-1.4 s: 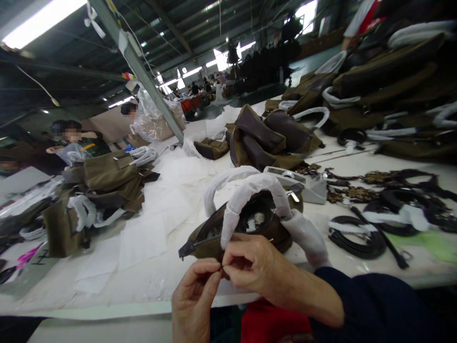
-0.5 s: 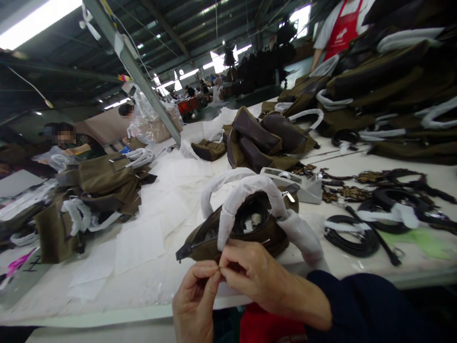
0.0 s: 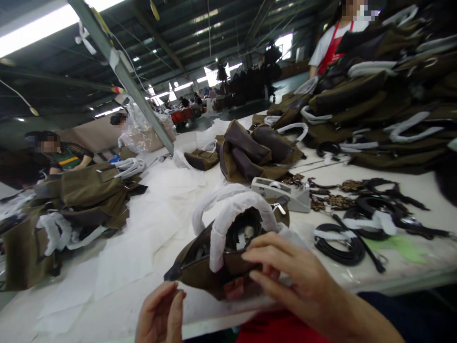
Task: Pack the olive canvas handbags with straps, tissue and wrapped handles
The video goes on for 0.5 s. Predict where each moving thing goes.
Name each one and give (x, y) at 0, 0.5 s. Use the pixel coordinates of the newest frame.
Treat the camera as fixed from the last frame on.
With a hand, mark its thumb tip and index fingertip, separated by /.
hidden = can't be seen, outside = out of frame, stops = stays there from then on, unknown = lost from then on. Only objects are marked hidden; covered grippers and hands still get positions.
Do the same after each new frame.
left hand: (180, 289)/(171, 284) (198, 225)/(200, 208)
right hand: (257, 273)/(244, 262) (253, 214)/(247, 216)

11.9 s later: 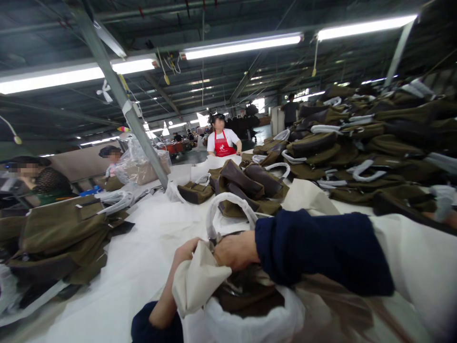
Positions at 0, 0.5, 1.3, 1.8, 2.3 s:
olive canvas handbag with white-wrapped handles: hidden hidden (239, 285) (239, 289) (244, 298)
beige tissue paper sheet: (200, 278) (197, 289) (210, 271) (207, 264) (216, 277)
right hand: (224, 270)/(227, 274) (209, 270)/(199, 275) (224, 268)/(217, 270) (215, 262)/(216, 264) (214, 290)/(219, 290)

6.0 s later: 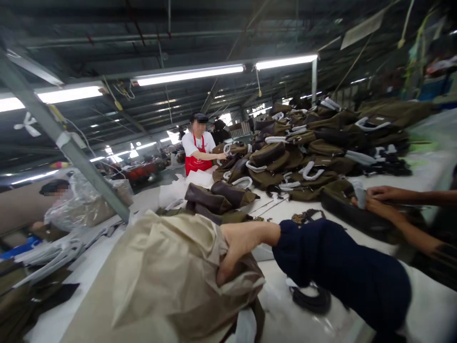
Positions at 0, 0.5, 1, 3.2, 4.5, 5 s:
olive canvas handbag with white-wrapped handles: hidden hidden outside (204, 339) (231, 318) (229, 320)
beige tissue paper sheet: (175, 276) (159, 319) (184, 329) (217, 289) (246, 303) (239, 288)
right hand: (228, 286)/(213, 269) (204, 290)/(203, 289) (209, 291)/(211, 294) (208, 269)/(204, 269) (247, 264)/(257, 291) (262, 246)/(265, 271)

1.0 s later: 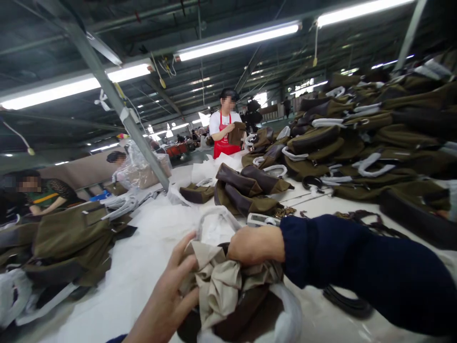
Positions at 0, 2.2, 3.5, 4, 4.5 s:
olive canvas handbag with white-wrapped handles: (239, 307) (240, 293) (266, 286) (262, 287) (269, 284)
beige tissue paper sheet: (220, 281) (254, 259) (281, 278) (273, 265) hidden
left hand: (195, 279)/(205, 255) (269, 285)/(250, 222) (274, 298)/(303, 290) (261, 282)/(277, 266) unknown
right hand: (240, 259)/(242, 262) (247, 240)/(240, 240) (285, 245)/(293, 272) (302, 233)/(302, 257) (302, 240)/(307, 268)

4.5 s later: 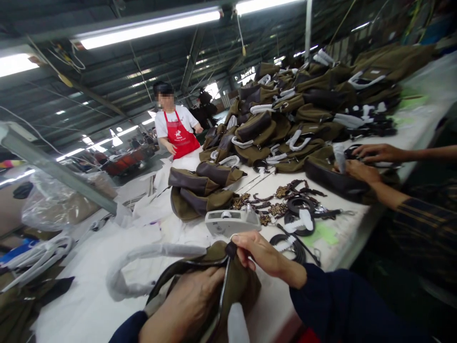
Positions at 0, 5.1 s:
olive canvas handbag with white-wrapped handles: (207, 295) (190, 306)
right hand: (236, 235)/(244, 260) (191, 263)/(186, 266)

